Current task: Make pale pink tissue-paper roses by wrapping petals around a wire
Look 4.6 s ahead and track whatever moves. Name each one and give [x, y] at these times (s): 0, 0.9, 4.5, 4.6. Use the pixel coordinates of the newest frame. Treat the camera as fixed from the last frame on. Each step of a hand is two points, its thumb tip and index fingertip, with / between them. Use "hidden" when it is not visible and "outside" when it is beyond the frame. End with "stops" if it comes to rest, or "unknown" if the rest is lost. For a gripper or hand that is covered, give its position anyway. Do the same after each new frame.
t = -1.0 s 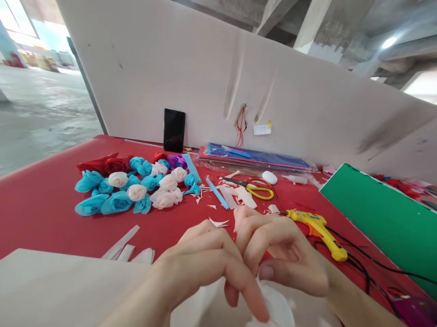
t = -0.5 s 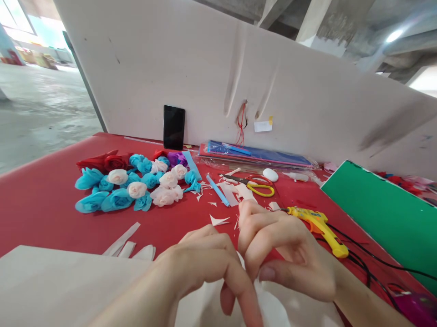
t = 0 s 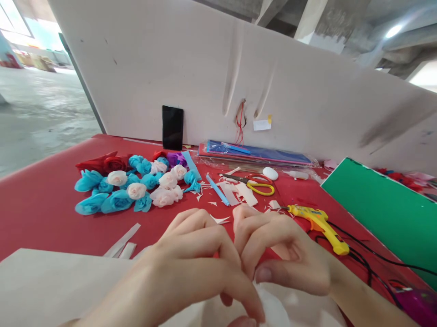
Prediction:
pale pink tissue-paper rose on a wire stem: [270, 309] [259, 313] [261, 292] [261, 293]
left hand: [245, 286]/[260, 311] [242, 324]/outside unknown
right hand: [251, 279]/[253, 299] [242, 289]/[250, 305] [244, 266]/[237, 271] [245, 265]/[237, 272]

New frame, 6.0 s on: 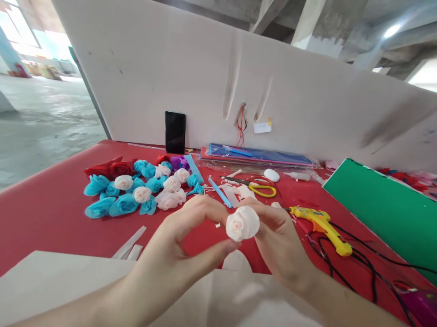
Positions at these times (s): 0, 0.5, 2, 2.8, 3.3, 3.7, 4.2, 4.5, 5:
pale pink tissue-paper rose on a wire stem: [242, 224] [230, 220] [229, 268] [198, 242] [197, 245] [196, 245] [210, 245] [219, 324] [241, 277]
pale pink tissue-paper petal: hidden hidden hidden hidden [177, 261] [179, 258] [173, 245] [193, 246] [230, 233]
left hand: [231, 232]/[235, 238] [236, 222]/[235, 222] [229, 270]/[221, 277] [172, 258]/[180, 265] [172, 259]/[174, 260] [172, 247]/[165, 256] [173, 227]/[171, 238] [187, 221]/[191, 233] [231, 257]/[257, 241]
right hand: [242, 217]/[239, 225] [229, 227]/[228, 220] [223, 271]/[228, 278] [200, 252]/[207, 268] [200, 255]/[205, 268] [199, 256]/[205, 269] [209, 247]/[208, 259] [228, 302]/[212, 300] [234, 268]/[221, 261]

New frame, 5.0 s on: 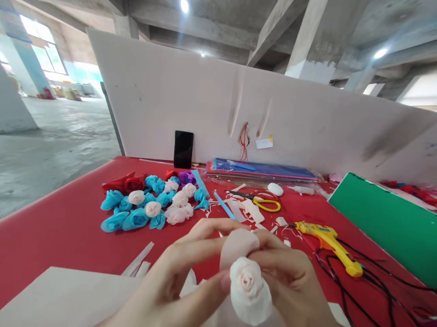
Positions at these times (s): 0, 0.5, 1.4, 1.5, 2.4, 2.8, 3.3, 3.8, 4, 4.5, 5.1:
pale pink tissue-paper rose on a wire stem: [249, 287] [245, 267] [238, 259] [237, 258] [234, 239] [236, 238] [237, 235] [236, 244] [235, 245] [232, 252] [225, 252]
pale pink tissue-paper petal: [239, 246] [239, 238] [234, 237] [234, 236] [220, 239] [223, 245] [227, 252] [234, 262] [237, 263] [240, 274] [237, 275]
left hand: [240, 269]/[263, 253] [245, 262]/[253, 284] [247, 273]/[255, 265] [245, 274]/[253, 268] [235, 244]/[240, 271] [235, 245]/[245, 259] [228, 253]/[242, 256] [241, 258]/[245, 279] [239, 256]/[242, 282] [239, 272]/[241, 290] [229, 260]/[240, 280]
right hand: [243, 279]/[232, 272] [231, 276]/[230, 260] [223, 268]/[222, 271] [223, 268]/[217, 256] [229, 262]/[229, 291] [234, 262]/[230, 289] [234, 255]/[238, 292] [232, 270]/[237, 313] [232, 269]/[235, 313] [232, 279]/[234, 314] [228, 290]/[238, 307]

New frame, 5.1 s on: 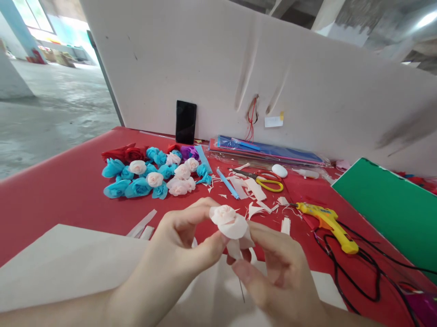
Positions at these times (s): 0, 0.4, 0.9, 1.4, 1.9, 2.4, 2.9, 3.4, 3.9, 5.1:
pale pink tissue-paper rose on a wire stem: [229, 222] [229, 220] [228, 220] [215, 234] [220, 231] [218, 230] [214, 249] [210, 257] [209, 247] [214, 242]
pale pink tissue-paper petal: [240, 243] [247, 235] [245, 235] [237, 248] [246, 242] [245, 245] [237, 253] [234, 259] [236, 252] hidden
left hand: [233, 230]/[244, 249] [240, 230]/[242, 245] [239, 232]/[242, 244] [247, 242]/[239, 259] [246, 238]/[240, 238] [243, 237]/[237, 237] [234, 252]/[251, 260] [221, 264]/[250, 265] [218, 254]/[248, 249] [227, 249]/[247, 242]
right hand: [230, 257]/[240, 272] [233, 233]/[236, 271] [231, 236]/[236, 274] [221, 256]/[242, 294] [230, 250]/[237, 282] [233, 252]/[237, 270] [245, 265]/[241, 299] [234, 263]/[224, 291] [243, 253]/[231, 266] [240, 255]/[233, 266]

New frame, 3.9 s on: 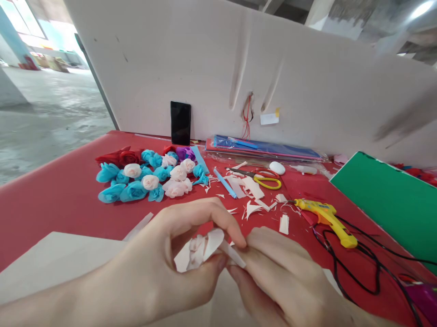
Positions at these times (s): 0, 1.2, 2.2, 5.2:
pale pink tissue-paper rose on a wire stem: [203, 249] [209, 243] [208, 244] [226, 302]
left hand: [214, 256]/[241, 250] [222, 250]/[241, 242] [221, 218]/[232, 215] [225, 233]/[217, 269]
right hand: [236, 254]/[226, 267] [235, 256]/[230, 267] [239, 252]/[225, 260] [237, 276]/[241, 314]

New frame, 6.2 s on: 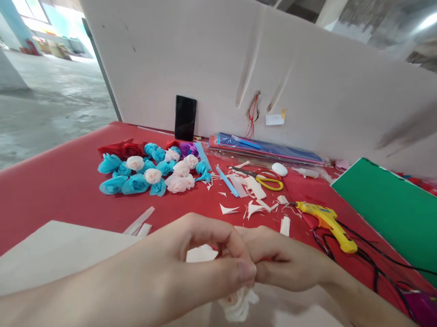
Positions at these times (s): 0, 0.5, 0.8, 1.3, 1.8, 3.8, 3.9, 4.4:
pale pink tissue-paper rose on a wire stem: [239, 302] [232, 297] [241, 216] [243, 227] [238, 223] [237, 230] [240, 243] [226, 261]
left hand: [255, 261]/[236, 288] [241, 250]/[235, 282] [226, 211]/[226, 232] [226, 228]/[231, 241] [223, 230]/[234, 258] [223, 257]/[258, 253] [232, 250]/[262, 226] [215, 251]/[256, 217]
right hand: [243, 279]/[252, 306] [238, 278]/[249, 312] [249, 232]/[263, 276] [245, 247]/[241, 284] [238, 249]/[234, 304] [228, 268]/[230, 321] [242, 261]/[234, 291] [240, 272]/[214, 261]

